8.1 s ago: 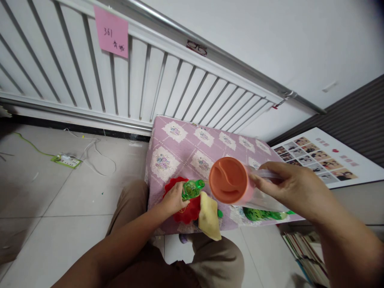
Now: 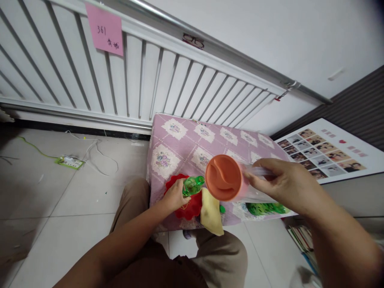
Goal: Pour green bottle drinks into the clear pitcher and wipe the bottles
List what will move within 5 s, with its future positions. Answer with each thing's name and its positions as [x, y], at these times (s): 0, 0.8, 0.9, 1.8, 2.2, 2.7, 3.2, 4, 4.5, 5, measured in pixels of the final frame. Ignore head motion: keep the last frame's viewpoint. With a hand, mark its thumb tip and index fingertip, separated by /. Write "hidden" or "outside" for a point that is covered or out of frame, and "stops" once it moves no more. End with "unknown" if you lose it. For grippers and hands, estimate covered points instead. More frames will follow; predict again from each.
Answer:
clear pitcher with orange lid: [239, 184] [241, 186] [242, 180] [214, 167] [215, 164] stops
green bottle cap: [222, 210] [222, 210] [222, 210] [222, 210] [222, 210] [223, 211] [235, 198] [201, 181] stops
right hand: [243, 173]/[258, 177] [262, 174]/[262, 179] [270, 169]/[268, 178] [230, 168]/[231, 166] [240, 181]/[241, 178] [227, 216]/[226, 208] [242, 201]/[235, 198] [206, 186]/[199, 175] [211, 187]/[202, 184] [210, 185]/[203, 187]

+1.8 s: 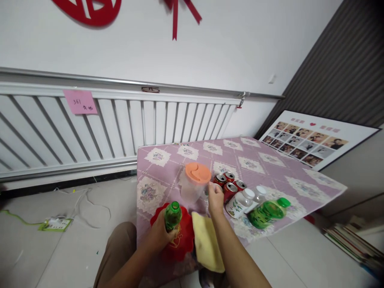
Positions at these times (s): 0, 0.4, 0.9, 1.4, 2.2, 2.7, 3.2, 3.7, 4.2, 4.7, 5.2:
green bottle cap: [220, 233] [220, 233] [220, 233] [218, 213] [177, 205] [176, 205] [176, 206] [176, 206] [177, 205] [177, 207] [179, 203]
right hand: [207, 181]/[209, 179] [220, 192]/[222, 189] [221, 239]/[219, 228] [217, 215]/[213, 213] [176, 209]/[167, 200] [179, 208]/[169, 209] [179, 207]/[171, 211] [174, 209]/[171, 207] [178, 210]/[172, 209] [175, 212]/[170, 214] [173, 205]/[178, 202]

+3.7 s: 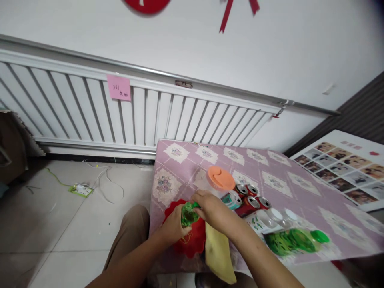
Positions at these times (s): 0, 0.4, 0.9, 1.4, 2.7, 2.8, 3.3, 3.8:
yellow cloth: [219, 253] [219, 253] [219, 253] [219, 253] [219, 253] [219, 253] [219, 253] [218, 243]
right hand: [196, 210]/[193, 207] [201, 212]/[194, 209] [198, 213]/[193, 213] [195, 205]/[199, 204] [196, 208]/[196, 197] [197, 208]/[195, 198] [230, 225]/[227, 215] [210, 256]/[213, 230]

